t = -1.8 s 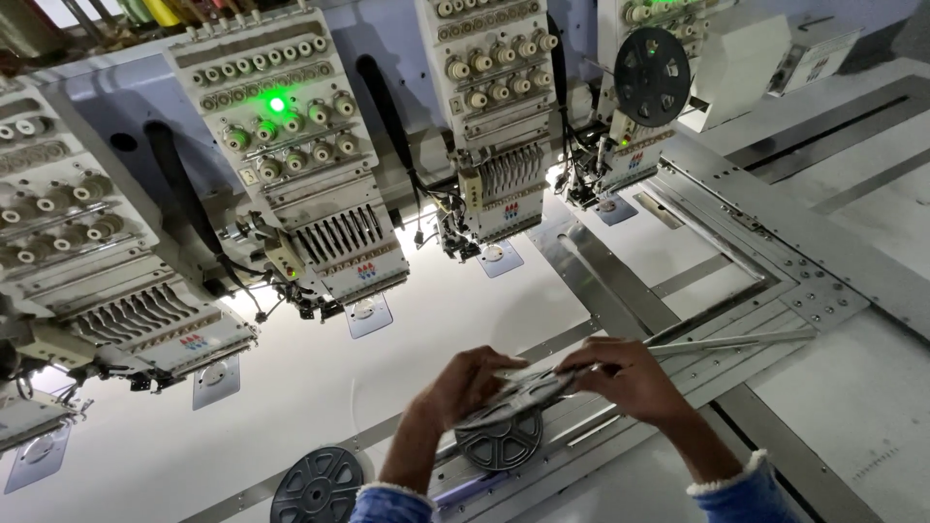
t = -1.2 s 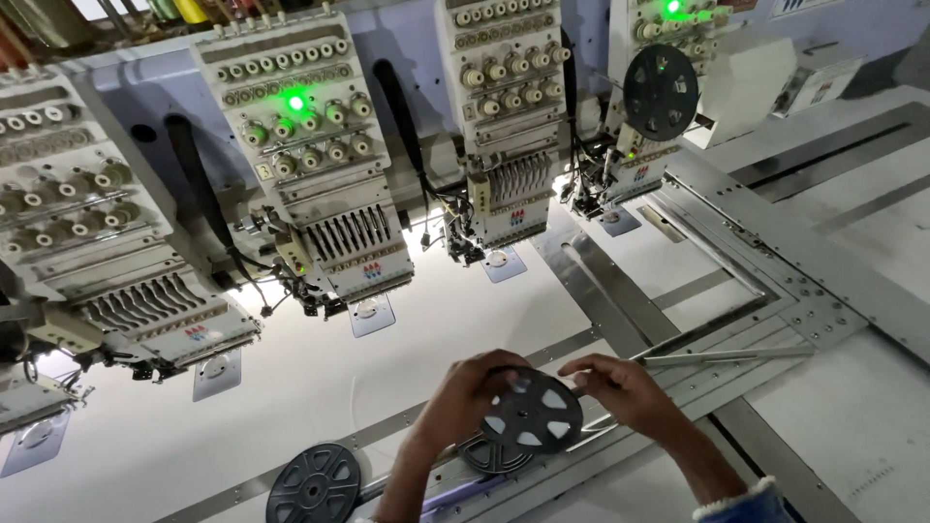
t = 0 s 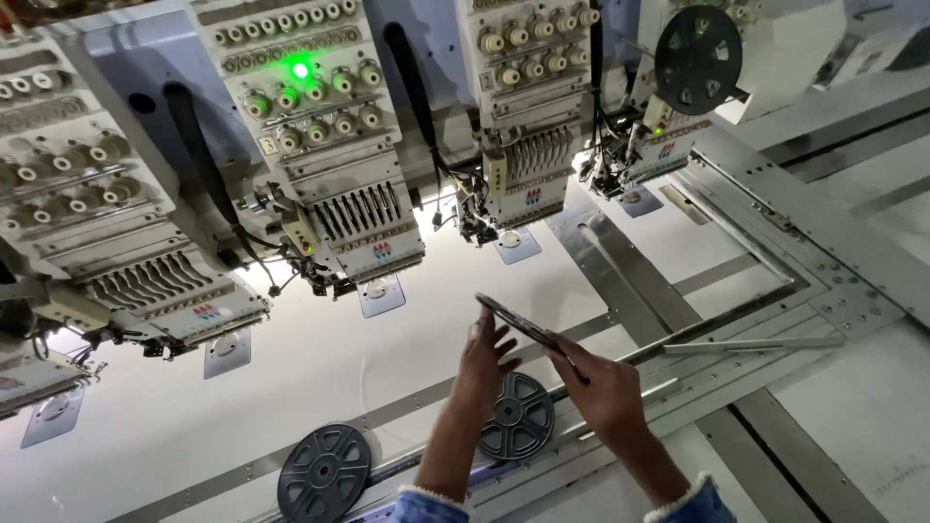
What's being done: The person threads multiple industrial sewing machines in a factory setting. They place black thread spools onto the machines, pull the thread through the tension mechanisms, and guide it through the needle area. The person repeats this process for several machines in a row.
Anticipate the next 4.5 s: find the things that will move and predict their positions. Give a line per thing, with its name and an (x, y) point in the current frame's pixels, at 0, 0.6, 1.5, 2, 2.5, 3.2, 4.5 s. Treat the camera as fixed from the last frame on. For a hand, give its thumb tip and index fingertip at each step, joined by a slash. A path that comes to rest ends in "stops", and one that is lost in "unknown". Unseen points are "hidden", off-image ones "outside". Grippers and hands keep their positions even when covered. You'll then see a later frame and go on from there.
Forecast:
black spoked reel: (523, 325) (505, 310) (577, 339) (599, 348) (591, 354) (592, 376) (482, 227)
thin shiny thread strip: hidden (537, 306) hidden hidden hidden (550, 343) hidden
left hand: (483, 310)/(498, 314) (482, 323)/(483, 303) (518, 347)/(516, 329) (500, 341)/(521, 345) (542, 362)/(545, 361) (519, 336)/(531, 358) (472, 217)/(473, 237)
right hand: (552, 363)/(553, 334) (571, 372)/(565, 342) (590, 336)/(585, 318) (630, 342)/(623, 325) (627, 346)/(619, 333) (617, 353)/(600, 331) (512, 139)/(508, 121)

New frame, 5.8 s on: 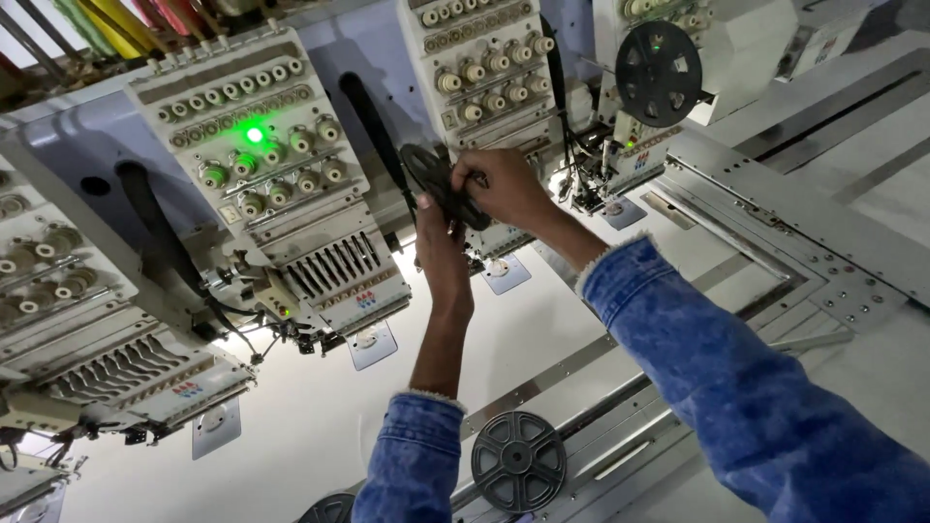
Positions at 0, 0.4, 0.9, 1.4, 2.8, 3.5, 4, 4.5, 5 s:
black spoked reel: (443, 187) (467, 180) (471, 175) (472, 182) stops
thin shiny thread strip: hidden hidden hidden (512, 282) (482, 285) (485, 296) (470, 294) (484, 296) hidden
left hand: (424, 191)/(434, 171) (457, 192)/(454, 172) (469, 168)/(448, 164) (510, 281)/(490, 265) (491, 300)/(497, 294) (543, 300)/(548, 303) (540, 293)/(539, 305) (546, 290)/(542, 306) (523, 275)/(534, 287)
right hand: (461, 174)/(449, 176) (498, 273)/(491, 233) (483, 262)/(477, 259) (524, 285)/(521, 284) (602, 192)/(602, 193) (594, 181)/(590, 179) (597, 244)/(595, 214) (591, 239)/(600, 221) (597, 263)/(606, 259)

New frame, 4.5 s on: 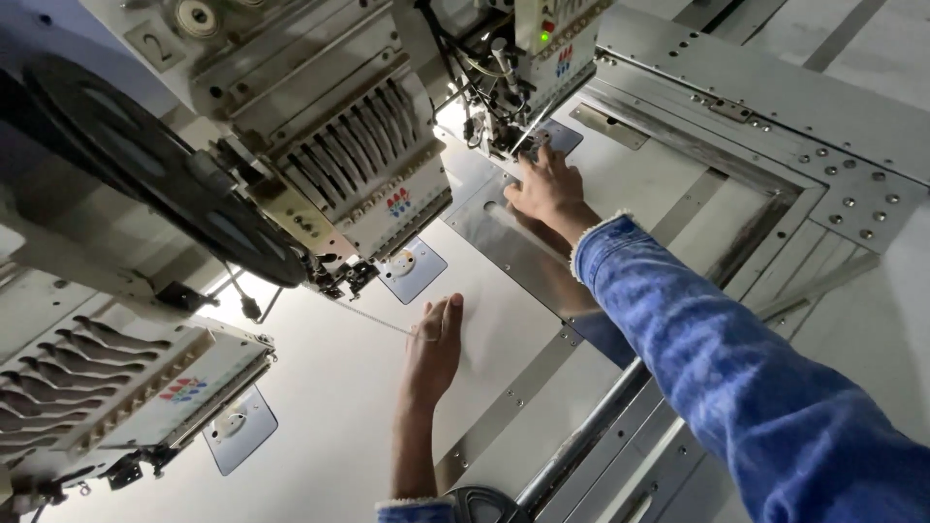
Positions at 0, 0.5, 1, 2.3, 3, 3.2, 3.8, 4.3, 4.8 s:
thin shiny thread strip: (375, 318) hidden hidden (362, 307) (359, 286) stops
left hand: (459, 292)/(463, 303) (414, 290)/(444, 287) (330, 324)/(384, 298) (352, 315)/(361, 315) (343, 308)/(354, 306) stops
right hand: (512, 186)/(519, 158) (526, 218)/(536, 208) (383, 360)/(384, 360) (368, 301)/(373, 302) (382, 290)/(387, 296) (376, 292)/(386, 300) (377, 294)/(384, 301) (360, 301)/(367, 306) (365, 304)/(371, 301)

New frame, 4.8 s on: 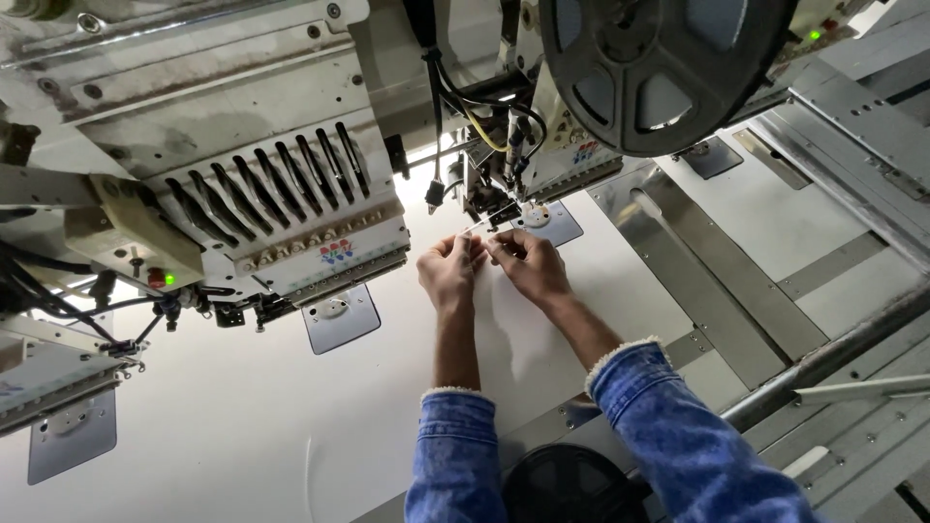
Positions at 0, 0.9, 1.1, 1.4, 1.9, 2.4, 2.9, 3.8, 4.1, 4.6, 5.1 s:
left hand: (470, 231)/(476, 237) (478, 228)/(479, 231) (482, 226)/(482, 229) (482, 225)/(482, 230) (481, 226)/(481, 230) (481, 228)/(480, 230) (482, 227)/(481, 229) stops

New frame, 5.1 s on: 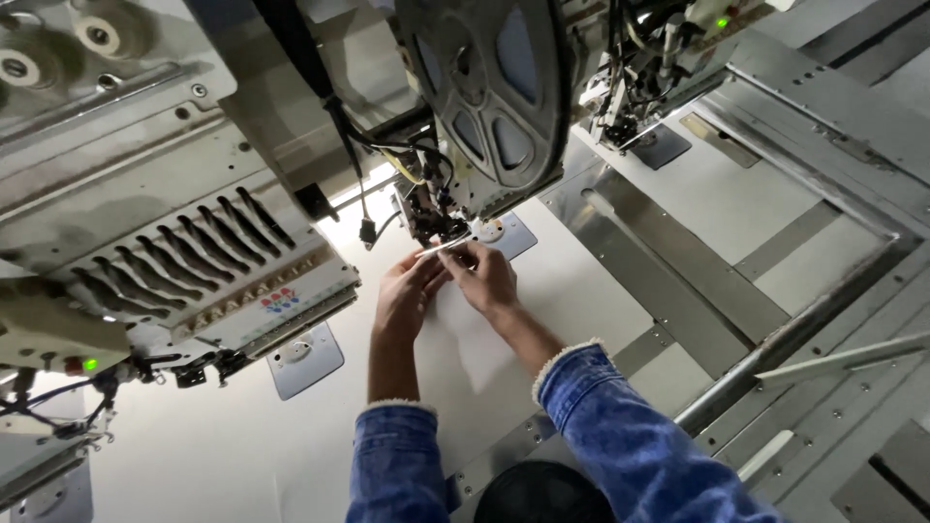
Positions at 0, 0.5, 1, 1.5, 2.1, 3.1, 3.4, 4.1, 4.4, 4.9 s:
left hand: (440, 249)/(440, 245) (438, 247)/(439, 248) (436, 248)/(433, 248) (441, 245)/(441, 245) (439, 245)/(439, 243) (442, 248)/(441, 245) (442, 246)/(441, 245) (441, 248)/(440, 247) (439, 248)/(437, 248) (419, 214)/(415, 216)
right hand: (442, 250)/(447, 255) (441, 252)/(449, 254) (439, 249)/(450, 254) (452, 244)/(459, 242) (452, 245)/(453, 235) (478, 246)/(474, 218) (473, 253)/(467, 220) (477, 254)/(467, 222) (478, 266)/(478, 235) (467, 278)/(458, 236)

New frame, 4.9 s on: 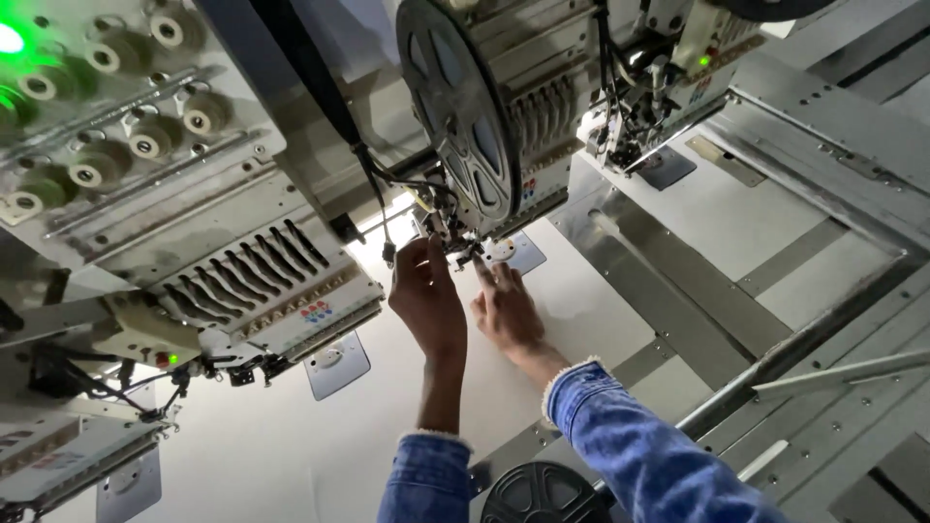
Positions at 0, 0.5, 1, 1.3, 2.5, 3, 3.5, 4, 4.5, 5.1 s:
black spoked reel: (541, 506) (541, 506) (541, 506) (541, 506) (541, 506) (541, 506) (541, 506) (650, 367) (601, 406) (426, 476)
left hand: (433, 237)/(430, 238) (428, 241)/(426, 245) (425, 242)/(421, 245) (454, 314)/(444, 308) (453, 259)/(457, 275) (461, 274)/(457, 280) (573, 367)/(556, 341) (564, 333)/(577, 347) (527, 410)/(548, 401) (413, 495)/(422, 459)
right hand: (481, 293)/(472, 254) (481, 292)/(472, 256) (483, 290)/(475, 255) (482, 290)/(473, 255) (483, 292)/(482, 274) (490, 287)/(490, 252) (597, 311)/(608, 321) (690, 319)/(671, 309) (656, 421)/(636, 399) outside

